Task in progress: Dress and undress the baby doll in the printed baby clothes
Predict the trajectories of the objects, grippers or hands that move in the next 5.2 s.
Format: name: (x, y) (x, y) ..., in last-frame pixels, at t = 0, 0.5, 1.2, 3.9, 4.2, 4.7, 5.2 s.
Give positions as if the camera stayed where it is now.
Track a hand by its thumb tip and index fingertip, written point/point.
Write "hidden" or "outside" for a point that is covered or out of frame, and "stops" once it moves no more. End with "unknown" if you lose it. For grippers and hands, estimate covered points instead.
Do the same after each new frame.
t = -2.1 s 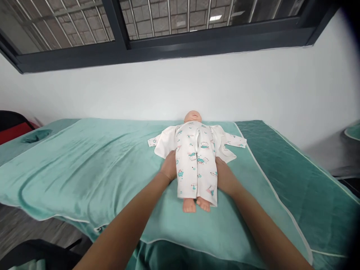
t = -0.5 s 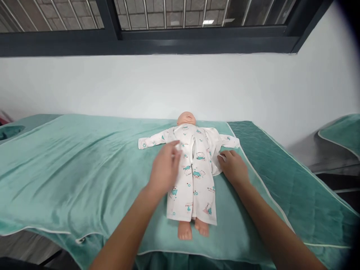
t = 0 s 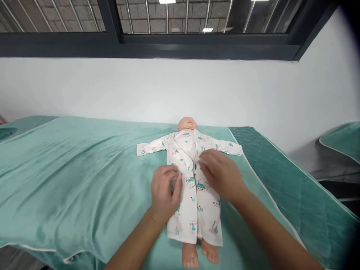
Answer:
left hand: (181, 178)/(183, 178) (179, 127)/(180, 131) (189, 128)/(187, 129) (189, 130)/(191, 129) (188, 130)/(189, 130) (186, 131)/(188, 132) (182, 134)/(190, 131)
right hand: (211, 156)/(208, 158) (195, 128)/(199, 134) (193, 127)/(193, 131) (209, 123)/(213, 96) (194, 129)/(192, 128) (193, 131)/(191, 132) (198, 132)/(191, 133)

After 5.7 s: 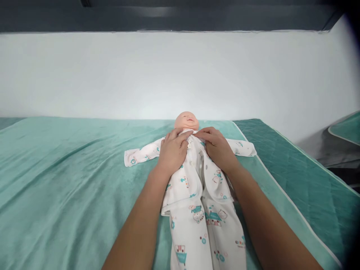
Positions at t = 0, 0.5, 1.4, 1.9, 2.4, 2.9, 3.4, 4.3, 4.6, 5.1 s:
left hand: (183, 140)/(193, 132) (183, 138)/(191, 132) (194, 147)/(191, 150) (191, 144)/(194, 145) (198, 143)/(199, 145) (198, 146)/(197, 148) (195, 146)/(197, 147) (194, 146)/(198, 148) (195, 146)/(198, 149) (198, 147)/(199, 146)
right hand: (208, 142)/(192, 137) (209, 145)/(191, 135) (202, 150)/(206, 154) (207, 144)/(205, 147) (203, 146)/(201, 144) (197, 152)/(198, 146) (199, 153)/(199, 147) (202, 148)/(199, 146) (200, 149)/(200, 150) (200, 149)/(200, 149)

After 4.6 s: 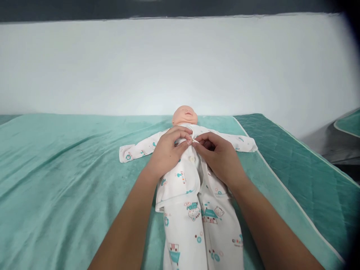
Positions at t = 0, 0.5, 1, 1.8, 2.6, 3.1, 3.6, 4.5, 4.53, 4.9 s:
left hand: (190, 141)/(193, 144) (193, 141)/(194, 141) (193, 139)/(195, 140) (190, 143)/(194, 137) (189, 143)/(193, 143) (190, 142)/(191, 144) (192, 139)/(191, 139) (194, 139)/(193, 140) (194, 139)/(193, 139) (192, 140)/(190, 136)

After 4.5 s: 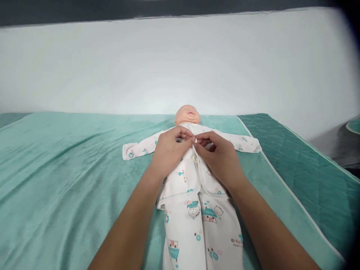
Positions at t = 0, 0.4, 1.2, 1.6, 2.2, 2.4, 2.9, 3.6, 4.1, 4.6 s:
left hand: (195, 138)/(194, 138) (194, 139)/(191, 135) (192, 146)/(196, 139) (192, 144)/(197, 140) (196, 140)/(198, 139) (196, 139)/(199, 139) (194, 142)/(195, 142) (193, 141)/(197, 140) (197, 155)/(196, 156) (199, 167)/(198, 162)
right hand: (198, 144)/(194, 141) (198, 145)/(196, 139) (199, 145)/(197, 141) (199, 145)/(197, 140) (200, 142)/(198, 140) (202, 141)/(199, 141) (201, 141)/(199, 142) (188, 159)/(202, 158) (199, 157)/(210, 162) (200, 154)/(208, 161)

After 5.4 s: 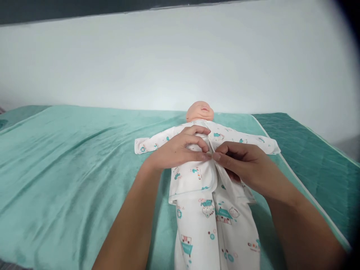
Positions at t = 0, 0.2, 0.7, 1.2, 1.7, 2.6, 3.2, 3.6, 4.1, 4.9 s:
left hand: (211, 157)/(208, 158) (210, 158)/(208, 160) (212, 164)/(211, 164) (210, 161)/(212, 163) (211, 161)/(210, 164) (216, 168)/(208, 164) (212, 163)/(207, 164) (210, 162)/(209, 161) (207, 161)/(210, 161) (205, 161)/(209, 162)
right hand: (213, 155)/(221, 167) (210, 156)/(219, 169) (211, 156)/(220, 167) (209, 155)/(220, 168) (212, 153)/(217, 164) (211, 157)/(214, 160) (213, 155)/(213, 158) (212, 159)/(213, 158) (214, 164)/(212, 159) (209, 162)/(215, 163)

